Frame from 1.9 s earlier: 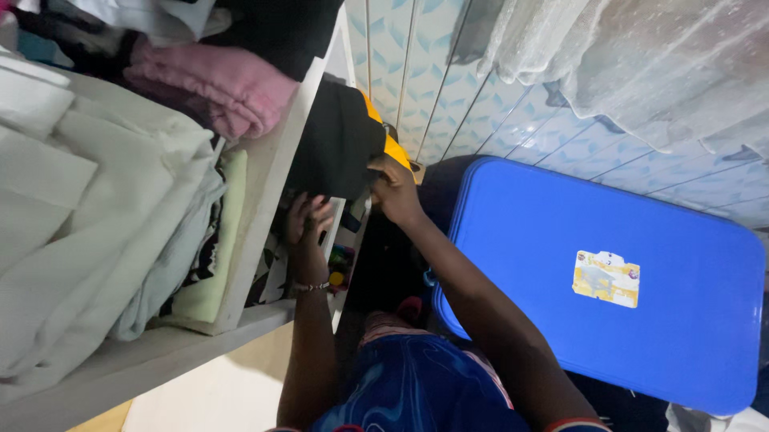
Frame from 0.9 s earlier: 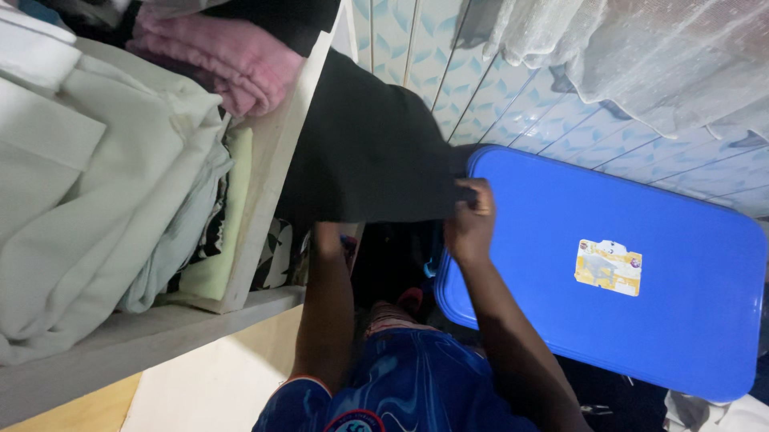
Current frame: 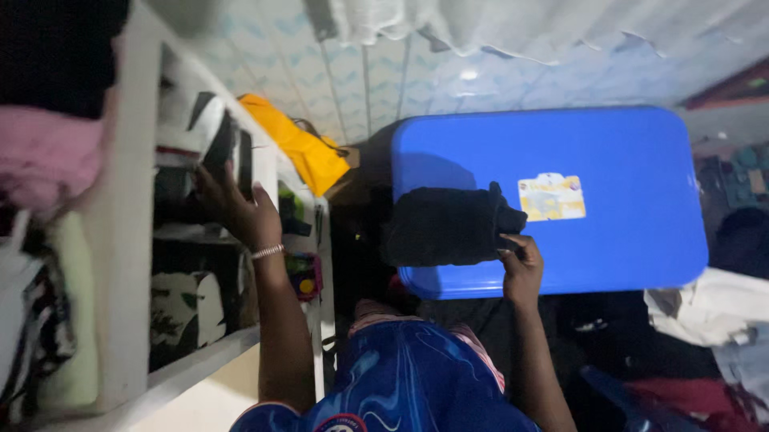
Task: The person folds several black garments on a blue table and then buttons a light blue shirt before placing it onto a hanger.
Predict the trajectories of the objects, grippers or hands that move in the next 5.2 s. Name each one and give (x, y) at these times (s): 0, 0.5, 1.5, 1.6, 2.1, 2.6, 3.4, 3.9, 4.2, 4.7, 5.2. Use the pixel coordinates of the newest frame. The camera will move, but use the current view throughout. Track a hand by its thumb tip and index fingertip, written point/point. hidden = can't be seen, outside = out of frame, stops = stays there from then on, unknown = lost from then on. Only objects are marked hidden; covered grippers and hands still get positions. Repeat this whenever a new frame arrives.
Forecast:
black garment: (451, 226) (504, 234) (573, 326) (570, 320) (527, 333) (542, 359) (578, 378) (589, 374) (588, 370) (572, 405) (621, 407)
left hand: (259, 185)/(235, 159) (475, 258)/(491, 233) (564, 336)/(566, 309) (542, 313)/(542, 300) (552, 322)/(571, 317) (517, 309)/(525, 303) (544, 353)/(551, 352) (587, 367)/(591, 350) (606, 395)/(589, 378) outside (626, 402)/(656, 401)
right hand: (502, 250)/(505, 238) (538, 270)/(543, 259) (549, 341)/(568, 314) (536, 342)/(580, 317) (564, 341)/(570, 340) (617, 396)/(610, 378) (584, 396)/(599, 394) outside (567, 396)/(568, 383) (551, 344)/(549, 336) (605, 370)/(605, 358)

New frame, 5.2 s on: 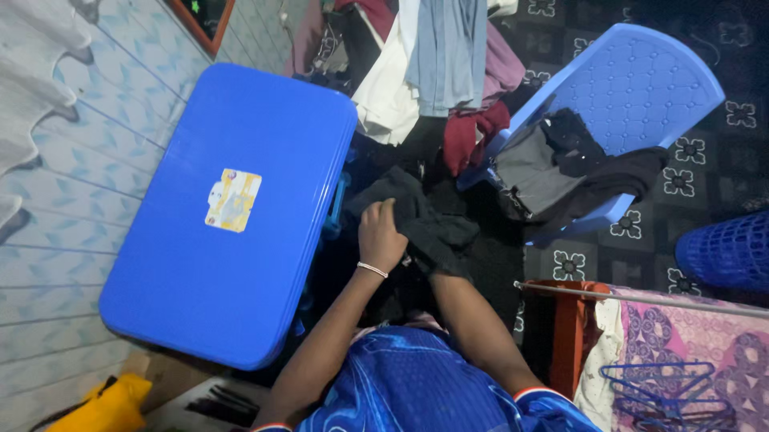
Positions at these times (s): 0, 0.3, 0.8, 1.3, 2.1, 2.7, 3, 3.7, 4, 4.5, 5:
black garment: (418, 226) (423, 221) (410, 227) (401, 237) (402, 228) (417, 250) (413, 249) (407, 257) (428, 255) (432, 239) (438, 227)
left hand: (398, 230)/(400, 209) (401, 226)/(408, 209) (382, 230)/(383, 218) (407, 273)/(411, 257) (399, 238)/(380, 209) (417, 303)/(415, 302) (378, 260)/(385, 249) (344, 217)/(346, 214) (362, 229)/(364, 223) (395, 254)/(396, 249) (418, 257)/(430, 276)
right hand: (400, 218)/(393, 213) (401, 215)/(393, 209) (406, 218)/(399, 211) (400, 222)/(392, 215) (426, 317)/(422, 311) (406, 300)/(403, 283) (373, 260)/(373, 246) (391, 296)/(391, 277) (409, 285)/(423, 266) (408, 252)/(415, 248) (400, 231)/(397, 241)

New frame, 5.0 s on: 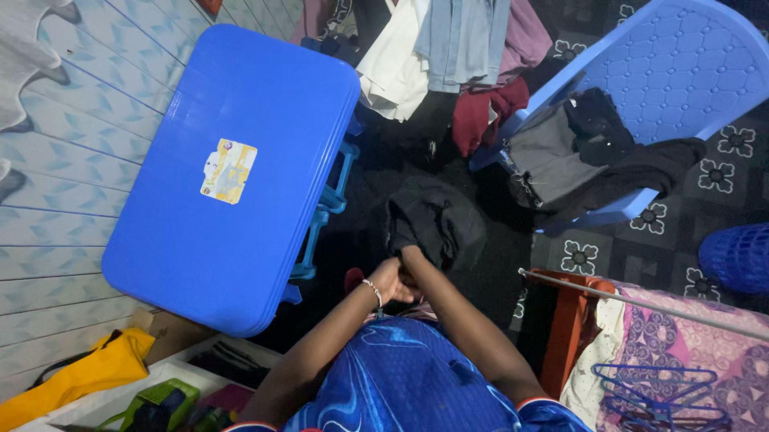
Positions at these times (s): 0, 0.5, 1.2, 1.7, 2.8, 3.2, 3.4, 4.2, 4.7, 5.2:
black garment: (433, 226) (408, 236) (441, 244) (410, 261) (430, 243) (535, 228) (588, 189) (590, 132) stops
left hand: (408, 257)/(419, 276) (362, 228)/(381, 225) (363, 249)/(364, 248) (229, 214)/(222, 200) (355, 237)/(342, 234) (388, 249)/(380, 238) (406, 255)/(401, 254) (433, 126)/(428, 128) (505, 172)/(500, 171) (569, 243)/(565, 240)
right hand: (392, 226)/(389, 235) (394, 241)/(388, 234) (439, 250)/(435, 242) (438, 270)/(433, 263) (478, 260)/(473, 253) (574, 207)/(571, 201) (645, 139)/(644, 134) (517, 177)/(513, 177) (564, 240)/(563, 235) (592, 316)/(586, 310)

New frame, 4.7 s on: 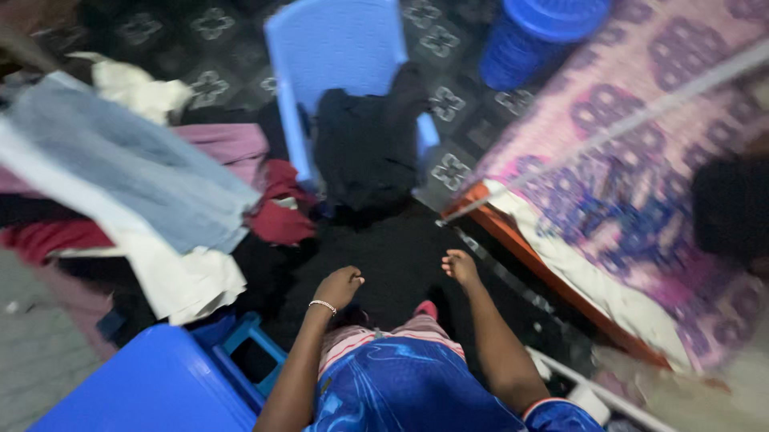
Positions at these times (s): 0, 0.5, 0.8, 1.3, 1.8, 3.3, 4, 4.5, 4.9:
blue plastic hanger: (583, 214) (583, 214) (583, 214) (583, 214) (583, 214) (456, 211) (372, 221) (361, 190) (331, 193)
left hand: (362, 280)/(358, 278) (450, 250)/(445, 246) (486, 225)/(481, 224) (513, 192)/(508, 192) (510, 190)/(507, 191) (457, 255)/(449, 243) (373, 236)/(373, 230) (347, 187)/(346, 183) (298, 186)/(293, 185)
right hand: (445, 251)/(441, 245) (518, 252)/(511, 248) (543, 243)/(536, 240) (566, 193)/(559, 194) (558, 165)/(559, 161) (495, 204)/(490, 199) (406, 215)/(402, 216) (401, 180)/(393, 162) (387, 165)/(397, 173)

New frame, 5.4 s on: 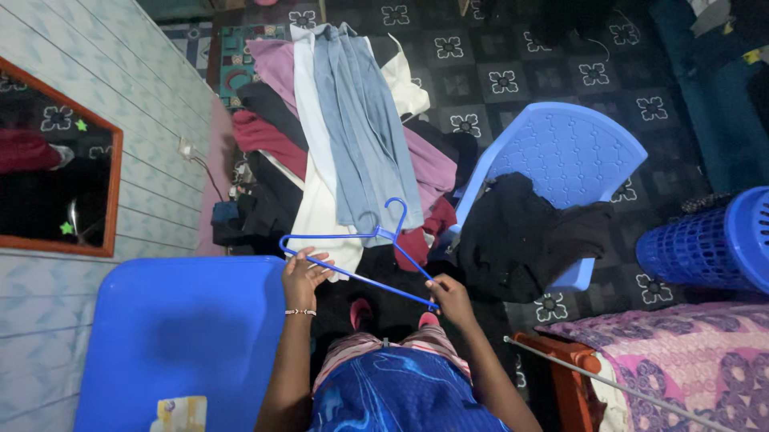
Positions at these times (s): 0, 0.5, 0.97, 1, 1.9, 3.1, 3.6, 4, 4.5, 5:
blue plastic hanger: (367, 257) (360, 247) (374, 229) (373, 229) (298, 211) (324, 238) (323, 234) (326, 241) (338, 256) (324, 307)
light blue denim shirt: (367, 130) (367, 130) (367, 130) (367, 130) (345, 126) (336, 138) (337, 175) (337, 178) (330, 178) (353, 260)
left hand: (301, 254)/(312, 250) (291, 255)/(299, 266) (301, 252)/(312, 259) (301, 252)/(311, 258) (252, 229)/(269, 231) (316, 197)/(316, 193) (334, 217)/(329, 218) (342, 226)/(338, 230) (344, 237)/(350, 243) (307, 283)/(312, 271)
right hand: (428, 284)/(429, 290) (433, 263)/(431, 265) (433, 255)/(425, 261) (432, 254)/(424, 261) (375, 186)/(377, 189) (329, 185)/(325, 163) (315, 146)/(314, 125) (309, 144)/(305, 140) (334, 144)/(320, 137) (381, 218)/(360, 216)

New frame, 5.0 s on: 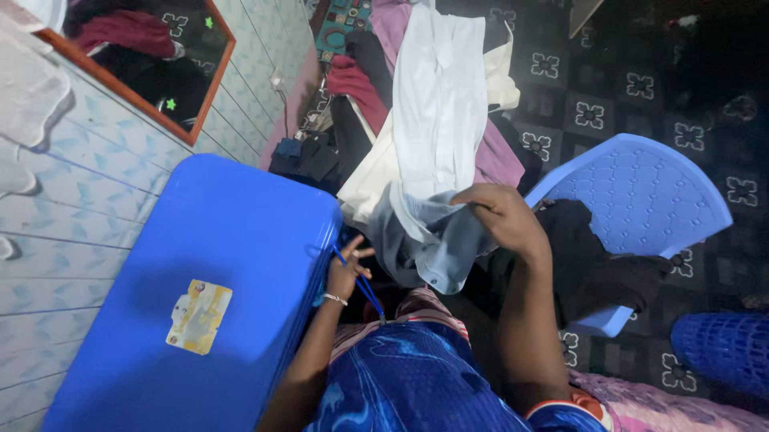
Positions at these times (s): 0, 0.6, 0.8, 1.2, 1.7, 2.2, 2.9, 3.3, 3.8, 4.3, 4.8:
blue plastic hanger: (358, 278) (364, 296) (369, 298) (302, 346) outside outside outside outside outside outside outside
light blue denim shirt: (427, 240) (467, 400) (485, 407) (423, 358) (304, 420) outside outside (162, 385) (166, 358) (183, 357) (188, 366)
left hand: (356, 249)/(362, 240) (400, 313)/(410, 298) (408, 324)/(412, 312) (333, 347)/(330, 341) outside outside outside outside outside outside outside
right hand: (475, 209)/(455, 201) (510, 343)/(491, 327) (525, 350)/(508, 336) (519, 326)/(503, 308) (399, 339)/(393, 335) (275, 361)/(286, 358) (116, 317)/(134, 307) (142, 274)/(135, 261) (118, 368)/(105, 361) (110, 313)/(98, 307) (179, 401)/(177, 394)

